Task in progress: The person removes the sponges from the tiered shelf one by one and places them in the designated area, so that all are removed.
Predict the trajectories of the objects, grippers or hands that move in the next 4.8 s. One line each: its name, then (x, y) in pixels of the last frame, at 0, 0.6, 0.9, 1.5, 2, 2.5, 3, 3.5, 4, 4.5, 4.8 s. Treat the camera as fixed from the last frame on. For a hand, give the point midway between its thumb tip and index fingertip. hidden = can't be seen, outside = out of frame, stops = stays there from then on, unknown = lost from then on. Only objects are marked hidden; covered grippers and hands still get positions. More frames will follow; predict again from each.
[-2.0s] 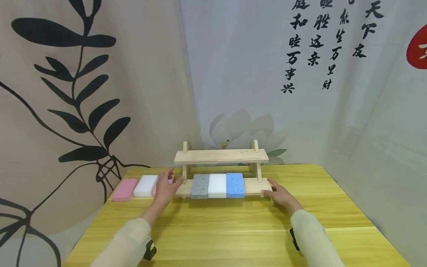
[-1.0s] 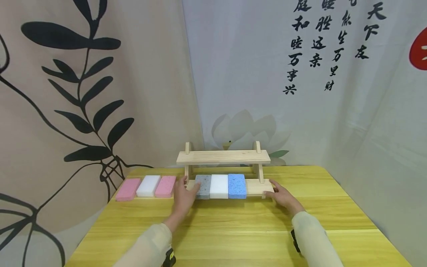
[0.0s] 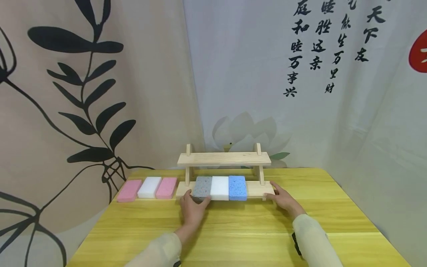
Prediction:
gray sponge: (202, 187) (202, 188) (201, 188) (200, 188) (200, 187) (193, 189) (180, 192) (165, 197) (161, 204) (160, 209) (160, 211)
left hand: (196, 193) (198, 194) (197, 194) (195, 194) (194, 194) (188, 195) (174, 199) (159, 205) (154, 212) (153, 216) (153, 216)

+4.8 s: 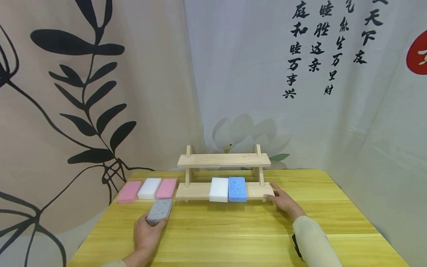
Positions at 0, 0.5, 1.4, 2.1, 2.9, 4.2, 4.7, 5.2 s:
left hand: (153, 217) (150, 217) (171, 197) (197, 191) (214, 192) (215, 193) (211, 192) (208, 192)

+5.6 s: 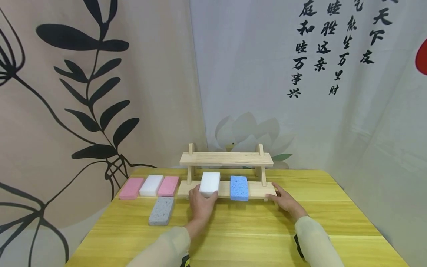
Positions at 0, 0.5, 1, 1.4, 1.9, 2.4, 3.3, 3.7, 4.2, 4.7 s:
white sponge: (209, 184) (205, 184) (197, 184) (187, 186) (169, 189) (149, 193) (141, 206) (141, 208) stops
left hand: (205, 189) (200, 189) (192, 190) (181, 192) (162, 195) (141, 199) (134, 211) (133, 213) (134, 204) (149, 193)

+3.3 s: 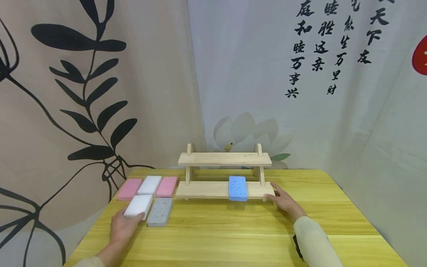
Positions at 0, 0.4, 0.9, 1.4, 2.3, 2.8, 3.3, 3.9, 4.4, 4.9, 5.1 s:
left hand: (132, 212) (131, 214) (132, 205) (147, 194) (186, 181) (206, 181) (220, 184) (232, 189) (234, 190) stops

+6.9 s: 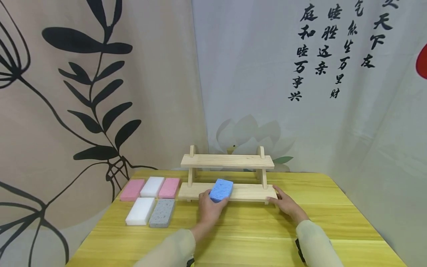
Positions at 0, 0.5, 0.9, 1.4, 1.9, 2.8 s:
blue sponge: (222, 191) (215, 191) (203, 192) (183, 190) (164, 190) (132, 195)
left hand: (217, 194) (210, 196) (197, 195) (176, 194) (157, 195) (125, 197)

